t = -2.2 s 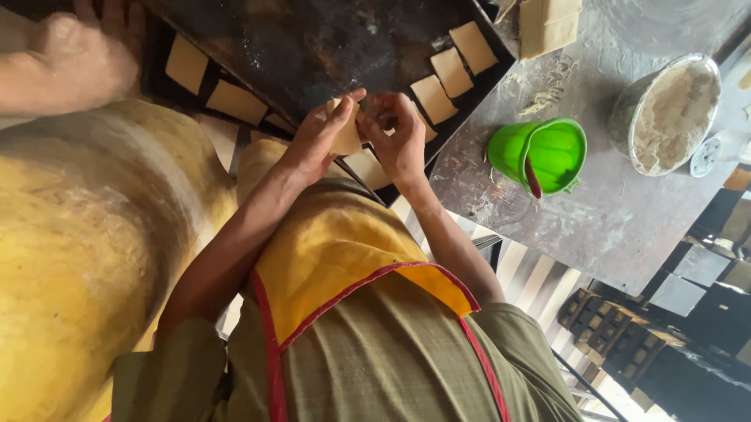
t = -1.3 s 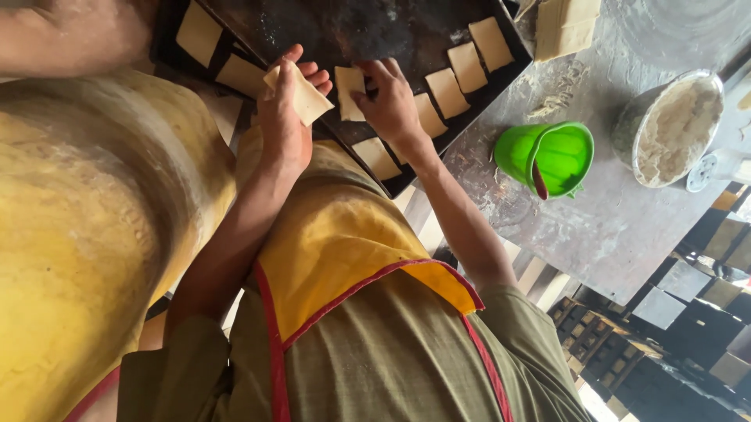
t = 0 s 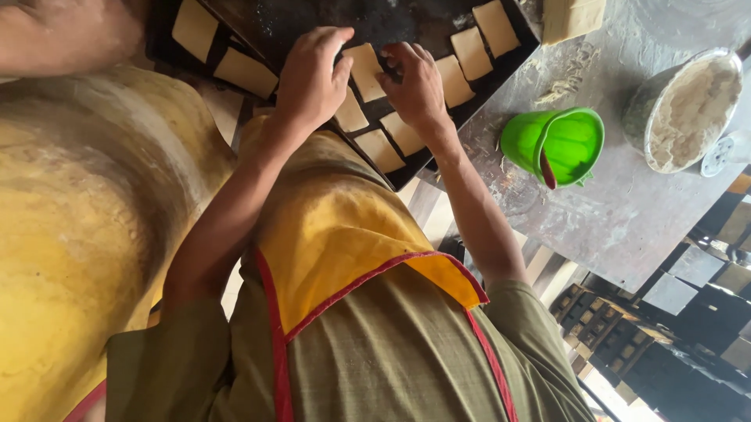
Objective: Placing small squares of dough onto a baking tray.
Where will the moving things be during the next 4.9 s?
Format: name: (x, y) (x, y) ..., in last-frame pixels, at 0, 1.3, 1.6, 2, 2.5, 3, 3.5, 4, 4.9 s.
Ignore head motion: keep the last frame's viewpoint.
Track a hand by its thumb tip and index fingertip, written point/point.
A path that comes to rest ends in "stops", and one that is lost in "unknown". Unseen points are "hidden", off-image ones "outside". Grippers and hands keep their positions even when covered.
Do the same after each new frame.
square of dough: (365, 71) (386, 91) (389, 80) stops
stack of dough squares: (573, 18) (573, 18) (573, 18) outside outside (598, 1) (542, 77) (415, 97) (390, 85)
left hand: (349, 53)/(345, 20) (379, 95)/(384, 60) (381, 86)/(386, 46) (378, 69)/(376, 28) (379, 65)/(377, 31) (383, 65)/(380, 34) (476, 23)/(504, 41) (417, 82)/(426, 76) (400, 77)/(406, 41)
right hand: (381, 74)/(387, 50) (529, 62)/(528, 53) (621, 7)/(621, 18) (587, 9)/(594, 10) (581, 15)/(583, 21) (594, 17)/(587, 21) (551, 80)/(526, 29) (434, 96)/(442, 60) (423, 84)/(432, 83)

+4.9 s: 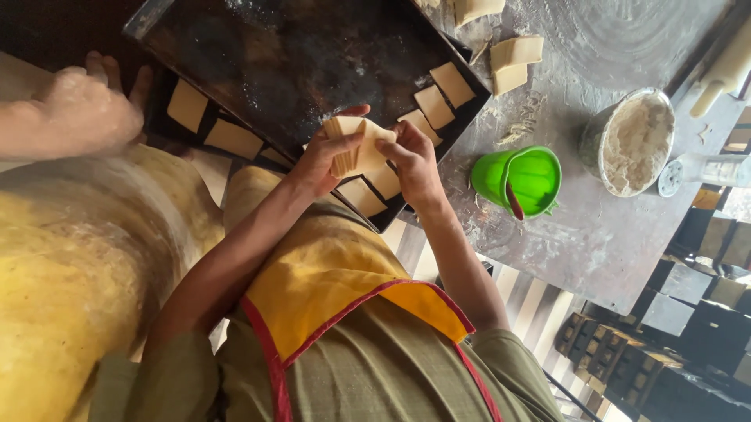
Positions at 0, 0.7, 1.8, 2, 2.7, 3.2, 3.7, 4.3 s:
stack of dough squares: (351, 145) (306, 128) (331, 135) (321, 123) (319, 123) (323, 123) (320, 135) (319, 133)
square of dough: hidden hidden hidden (380, 99) (381, 81) stops
square of dough: hidden hidden hidden hidden hidden hidden (350, 107) (405, 19)
left hand: (360, 137)/(364, 108) (301, 119)/(304, 85) (339, 123)/(337, 99) (333, 110)/(330, 88) (331, 109)/(327, 87) (330, 114)/(331, 82) (334, 124)/(334, 99) (328, 122)/(326, 96)
right hand: (381, 141)/(390, 140) (378, 98)/(379, 80) (350, 125)/(351, 116) (389, 94)/(390, 92) (384, 97)/(388, 61) (381, 99)/(384, 73) (359, 122)/(366, 121) (408, 43)/(419, 25)

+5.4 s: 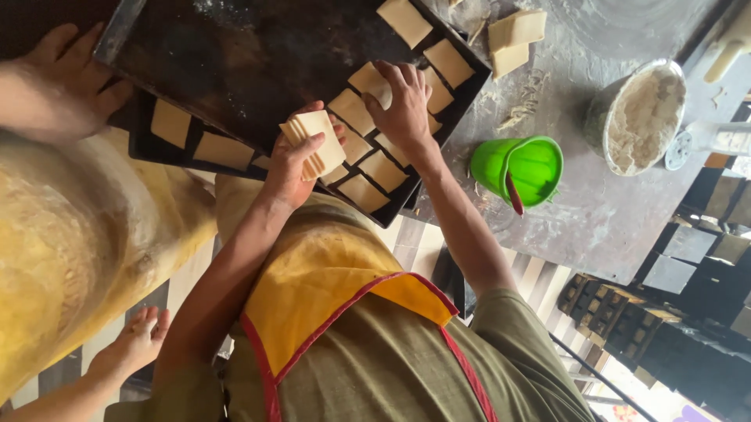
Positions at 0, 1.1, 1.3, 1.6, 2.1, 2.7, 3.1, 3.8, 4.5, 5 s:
square of dough: (334, 175) (334, 175) (334, 175) (334, 175) (334, 175) (334, 175) (334, 175) (318, 168) (314, 169) (311, 175)
stack of dough squares: (315, 143) (311, 145) (315, 145) (314, 146) (314, 146) (272, 192) (252, 202) (255, 196) stops
square of dough: (370, 82) (361, 103) stops
square of dough: hidden (367, 51) (370, 47) (379, 53) (383, 60) (383, 60) (379, 58) (358, 103) stops
left hand: (322, 136)/(320, 105) (322, 135)/(318, 108) (323, 134)/(320, 107) (322, 135)/(319, 108) (319, 138)/(318, 106) (277, 183)/(273, 152) (252, 191)/(248, 162) (254, 184)/(251, 157) (259, 180)/(256, 156) (260, 182)/(256, 158)
right hand: (367, 99)/(378, 64) (392, 58)/(393, 45) (381, 69)/(385, 47) (391, 72)/(393, 52) (398, 83)/(396, 68) (375, 111)/(374, 97) (390, 77)/(395, 61) (317, 155)/(310, 146) (317, 160)/(312, 153) (314, 165)/(304, 155)

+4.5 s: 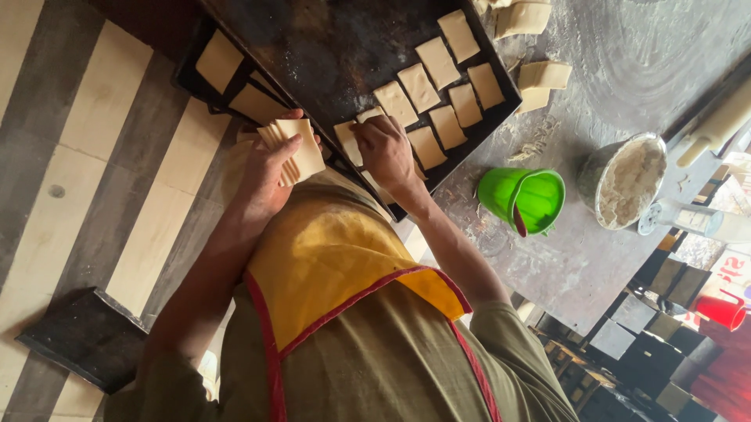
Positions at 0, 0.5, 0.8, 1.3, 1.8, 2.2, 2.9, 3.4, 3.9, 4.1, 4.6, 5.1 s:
stack of dough squares: (293, 150) (292, 152) (302, 148) (284, 146) (271, 147) (294, 142) (283, 155) (274, 155) (295, 144) (310, 132) (277, 146) (271, 147)
square of dough: hidden hidden hidden (324, 97) (312, 105) (308, 100) stops
left hand: (297, 138)/(299, 114) (298, 139)/(298, 116) (306, 145)/(308, 109) (292, 134)/(289, 106) (277, 134)/(271, 105) (301, 133)/(297, 98) (291, 138)/(295, 116) (281, 139)/(286, 115) (298, 131)/(308, 96) (316, 113)/(323, 82) (281, 124)/(285, 97) (270, 124)/(279, 99)
right hand: (355, 136)/(352, 127) (351, 138)/(345, 126) (348, 142)/(343, 126) (336, 83)/(343, 72) (321, 106)/(320, 73) (316, 135)/(314, 113) (347, 62)/(348, 37) (346, 76)/(344, 50) (382, 92)/(374, 87) (331, 132)/(335, 124) (376, 43)/(382, 16) (374, 57)/(378, 29)

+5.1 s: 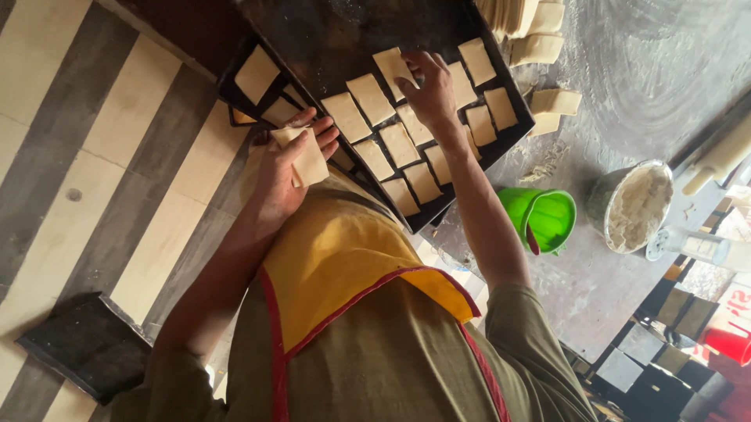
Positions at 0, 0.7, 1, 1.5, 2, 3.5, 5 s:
stack of dough squares: (302, 156) (340, 144) (316, 142) (303, 144) (310, 146) (450, 7) (457, 11)
square of dough: hidden hidden (402, 98) (421, 40) (416, 49) (411, 56) (411, 56)
left hand: (303, 134)/(312, 113) (318, 111)/(346, 107) (313, 120)/(328, 107) (301, 122)/(313, 109) (308, 126)/(319, 115) (278, 90)/(287, 70) (260, 86)/(276, 78)
right hand: (399, 78)/(404, 53) (354, 141)/(364, 136) (417, 80)/(418, 83) (427, 46)/(434, 24) (420, 58)/(426, 34) (451, 34)/(464, 19) (362, 108)/(377, 83)

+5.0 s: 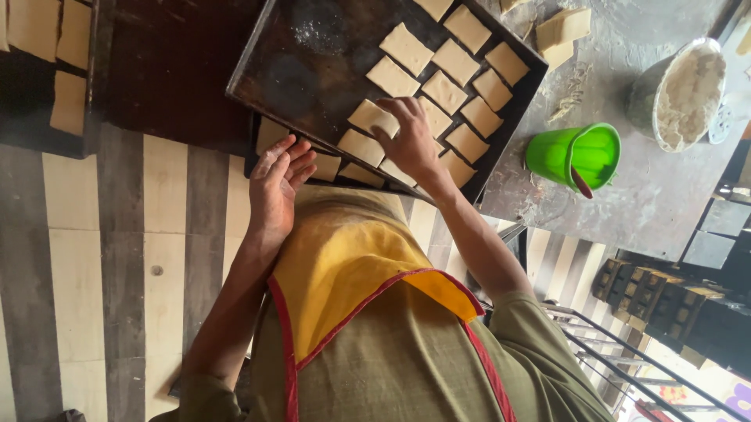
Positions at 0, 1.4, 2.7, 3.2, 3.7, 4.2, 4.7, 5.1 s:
square of dough: hidden hidden (573, 46) (427, 146) (419, 149) (456, 57) (406, 21) (409, 22)
square of dough: hidden hidden hidden hidden (402, 160) (356, 159) (355, 157) (361, 159)
left hand: (284, 156)/(292, 139) (300, 173)/(307, 159) (348, 177)/(350, 162) (404, 122)/(433, 117) (390, 133)/(394, 116) (351, 141)/(353, 123) (350, 139)/(354, 124) (359, 142)/(364, 127)
right hand: (376, 129)/(381, 101) (420, 77)/(429, 44) (580, 40)/(574, 40) (431, 142)/(426, 124) (442, 142)/(440, 138) (461, 53)/(456, 38) (416, 35)/(417, 12) (415, 35)/(418, 11)

